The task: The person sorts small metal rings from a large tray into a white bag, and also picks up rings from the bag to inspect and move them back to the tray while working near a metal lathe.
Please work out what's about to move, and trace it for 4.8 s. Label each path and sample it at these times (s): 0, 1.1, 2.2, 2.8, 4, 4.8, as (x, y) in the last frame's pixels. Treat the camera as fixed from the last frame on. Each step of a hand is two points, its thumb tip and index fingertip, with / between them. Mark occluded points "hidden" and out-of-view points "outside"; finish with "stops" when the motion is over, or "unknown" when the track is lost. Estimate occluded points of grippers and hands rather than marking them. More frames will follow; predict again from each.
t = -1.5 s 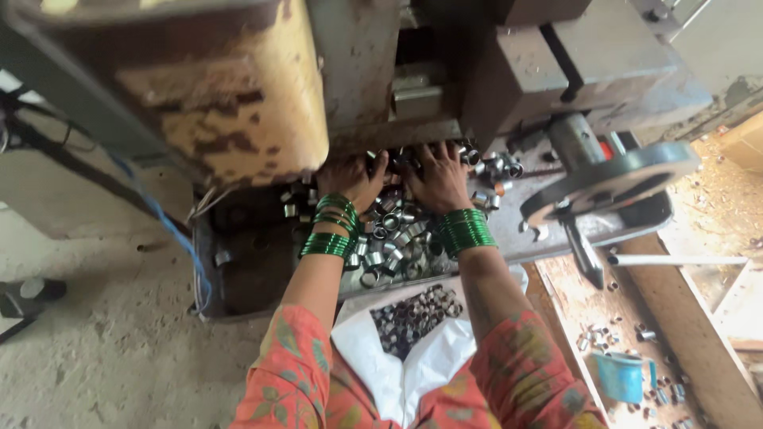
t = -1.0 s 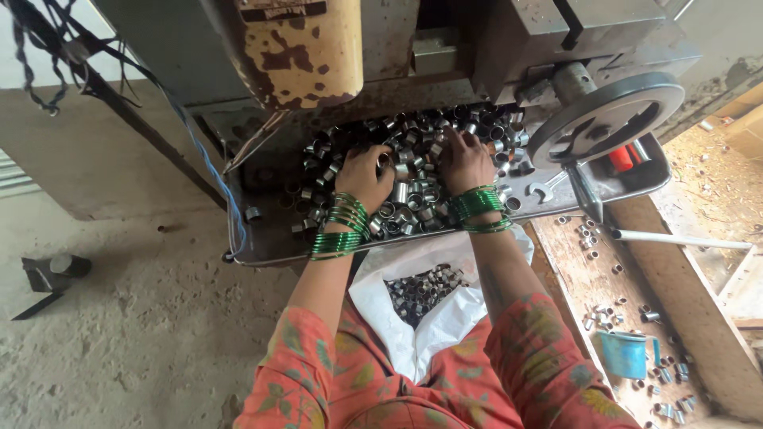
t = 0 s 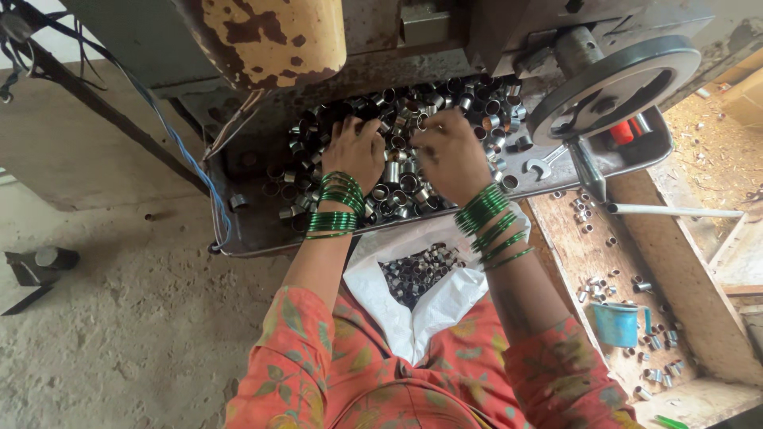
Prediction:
handful of metal rings: hidden hidden (342, 145) (397, 152) (439, 202) (405, 272)
handful of metal rings: hidden hidden hidden (470, 150) (468, 230) (429, 259)
left hand: (376, 139)/(376, 127) (373, 144)/(372, 132) (302, 136)/(342, 126) (384, 131)/(384, 122) (450, 198)/(446, 181) (404, 256)/(411, 249)
right hand: (425, 156)/(420, 141) (587, 201)/(601, 195) (416, 162)/(452, 156) (509, 130)/(473, 130) (492, 208)/(493, 209) (423, 250)/(417, 255)

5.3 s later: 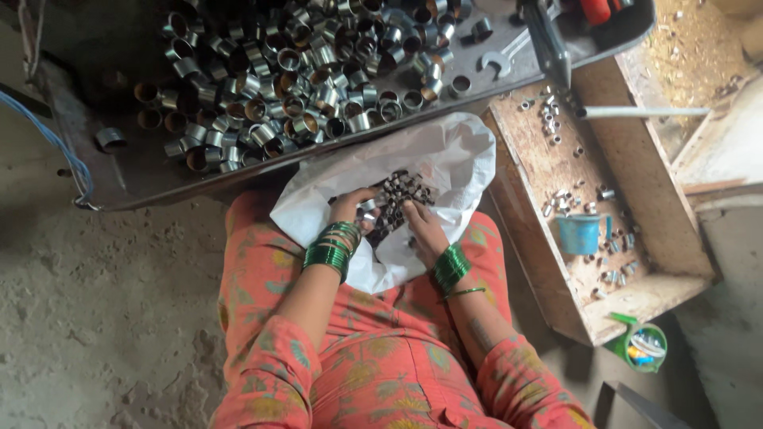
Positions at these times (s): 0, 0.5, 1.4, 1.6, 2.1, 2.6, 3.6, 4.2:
handful of metal rings: (368, 212) (379, 219) (400, 201) (396, 202) (400, 198) (371, 195) hidden hidden
left hand: (371, 190)/(376, 195) (379, 186)/(395, 203) (384, 189)/(398, 188) (389, 184)/(390, 168) (376, 189)/(386, 170) (368, 172)/(380, 173) (379, 110)/(368, 50) (313, 35)/(314, 34)
right hand: (409, 206)/(410, 204) (398, 196)/(380, 201) (414, 174)/(389, 183) (411, 176)/(387, 183) (418, 175)/(387, 183) (400, 191)/(387, 185) (402, 179)/(385, 193) (404, 180)/(380, 190)

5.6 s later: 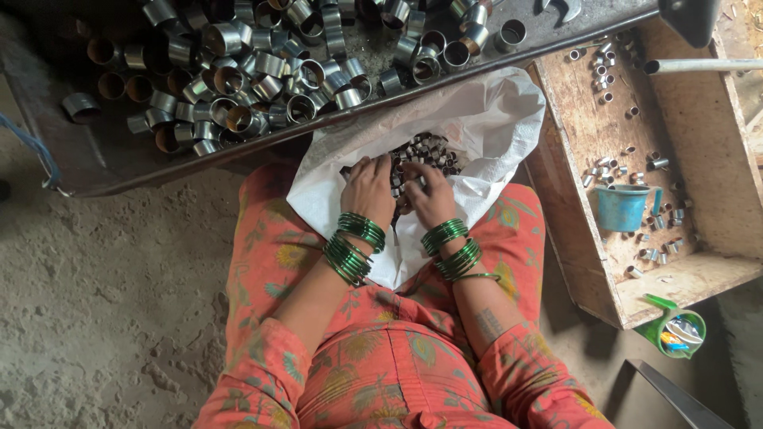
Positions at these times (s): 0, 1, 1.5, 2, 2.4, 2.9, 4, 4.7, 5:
handful of metal rings: hidden (224, 19) outside (356, 132) (407, 186) (406, 191) hidden hidden hidden
left hand: (385, 182)/(390, 160) (292, 112)/(267, 25) (218, 20)/outside (358, 142)/(355, 117) (404, 193)/(409, 168) (388, 199)/(400, 155) (276, 68)/(242, 25) (376, 97)/(357, 31) (371, 89)/(364, 27)
right hand: (408, 182)/(404, 162) (392, 190)/(386, 189) (396, 183)/(386, 179) (420, 166)/(390, 173) (445, 164)/(411, 175) (428, 166)/(402, 162) (412, 164)/(403, 153) (432, 157)/(408, 151) (381, 63)/(384, 20)

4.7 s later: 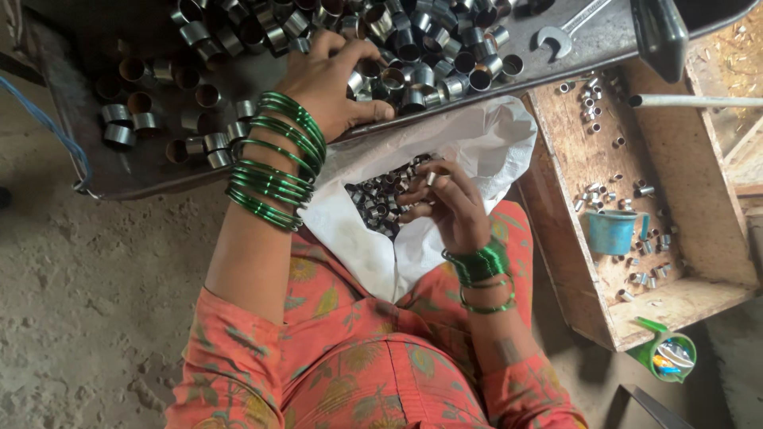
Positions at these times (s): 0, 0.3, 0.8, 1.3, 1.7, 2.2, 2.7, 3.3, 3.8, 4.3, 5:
handful of metal rings: (370, 83) (373, 81) (335, 43) (355, 76) (414, 194) (414, 206) (382, 205) (376, 210) (385, 218) (389, 212) (397, 217)
handful of metal rings: hidden hidden (446, 32) (467, 73) (447, 212) (441, 217) (432, 214) (421, 207) hidden hidden hidden
left hand: (389, 121)/(373, 62) (384, 114)/(380, 59) (335, 38)/outside (324, 39)/(351, 31) (423, 196)/(428, 162) (419, 214)/(428, 183) (387, 192)/(391, 172) (384, 198)/(387, 177) (379, 192)/(394, 185) (376, 187)/(392, 186) (394, 204)/(404, 194)
right hand: (440, 176)/(417, 170) (399, 90)/(405, 53) (441, 57)/(446, 24) (507, 52)/(482, 14) (484, 179)/(439, 159) (434, 201)/(428, 183) (453, 186)/(425, 181) (448, 177)/(426, 175) (453, 183)/(416, 189) (451, 183)/(421, 189) (411, 202)/(401, 202)

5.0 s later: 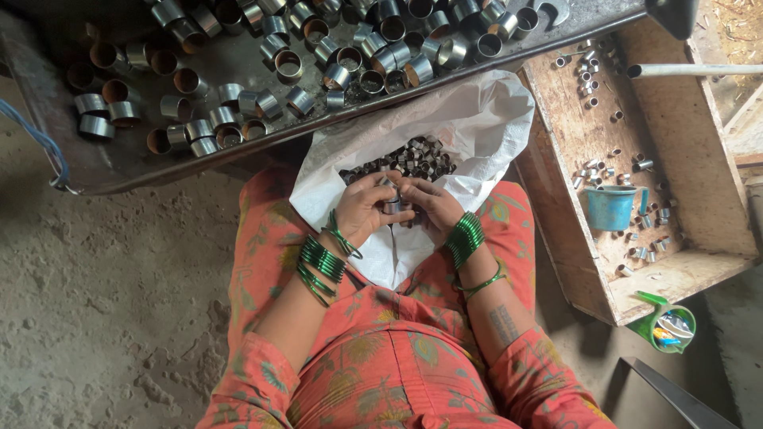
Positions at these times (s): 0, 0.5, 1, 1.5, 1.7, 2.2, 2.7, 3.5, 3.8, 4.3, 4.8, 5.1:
handful of metal rings: (392, 200) (417, 206) (410, 193) hidden hidden hidden hidden hidden hidden hidden hidden hidden
handful of metal rings: hidden hidden (312, 54) (314, 42) (317, 58) (416, 196) (410, 205) (419, 192) (413, 199) (406, 191) (410, 194) (417, 197)
handful of metal rings: hidden hidden hidden hidden hidden hidden hidden hidden hidden hidden (348, 26) (389, 152)
left hand: (388, 187)/(399, 176) (420, 205)/(428, 175) (356, 104)/(308, 32) (335, 67)/(303, 28) (349, 84)/(328, 48) (416, 185)/(419, 169) (403, 164)/(404, 152) (407, 198)/(415, 186) (402, 202)/(405, 182) (402, 72)/(387, 35) (363, 24)/outside (393, 148)/(405, 109)
right hand: (406, 184)/(396, 185) (432, 166)/(405, 176) (454, 153)/(404, 164) (436, 154)/(409, 159) (460, 147)/(408, 146) (445, 170)/(417, 166) (422, 181)/(396, 171) (441, 168)/(402, 169) (423, 178)/(398, 179) (426, 179)/(409, 166) (423, 181)/(404, 167) (433, 175)/(416, 170)

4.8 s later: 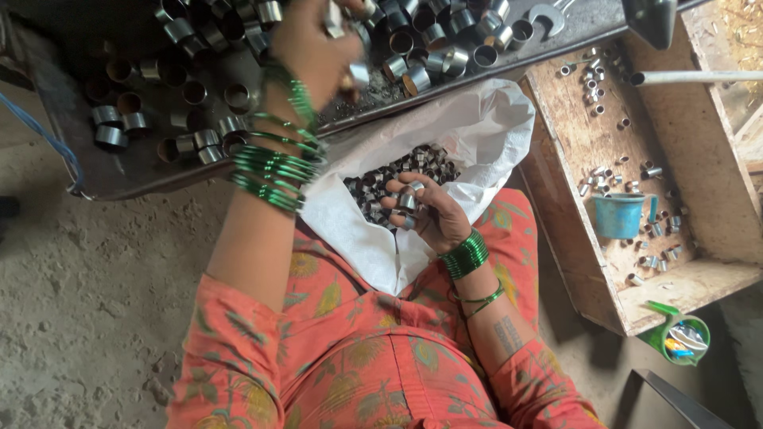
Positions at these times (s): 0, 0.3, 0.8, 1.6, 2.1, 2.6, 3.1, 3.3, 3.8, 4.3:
handful of metal rings: (409, 203) (417, 205) (422, 192) (426, 195) (666, 197) (455, 194) (485, 142) (439, 174) (438, 190) (443, 183)
handful of metal rings: (346, 43) (383, 163) (390, 197) (390, 212) (389, 204) hidden hidden hidden hidden hidden
handful of metal rings: hidden hidden hidden hidden hidden hidden hidden (305, 16) (316, 42) (405, 199)
left hand: (359, 41)/(358, 14) (386, 158)/(398, 121) (369, 180)/(401, 177) (380, 190)/(409, 190) (399, 206)/(383, 178) (389, 198)/(400, 194) (326, 40)/(321, 12) (316, 34)/(310, 23) (312, 61)/(313, 24) (372, 172)/(403, 175)
right hand: (422, 190)/(404, 176) (431, 184)/(415, 179) (437, 172)/(415, 167) (427, 181)/(420, 173) (717, 183)/(695, 164) (472, 169)/(453, 166) (507, 128)/(499, 102) (450, 158)/(440, 144) (453, 167)/(436, 160) (453, 170)/(436, 158)

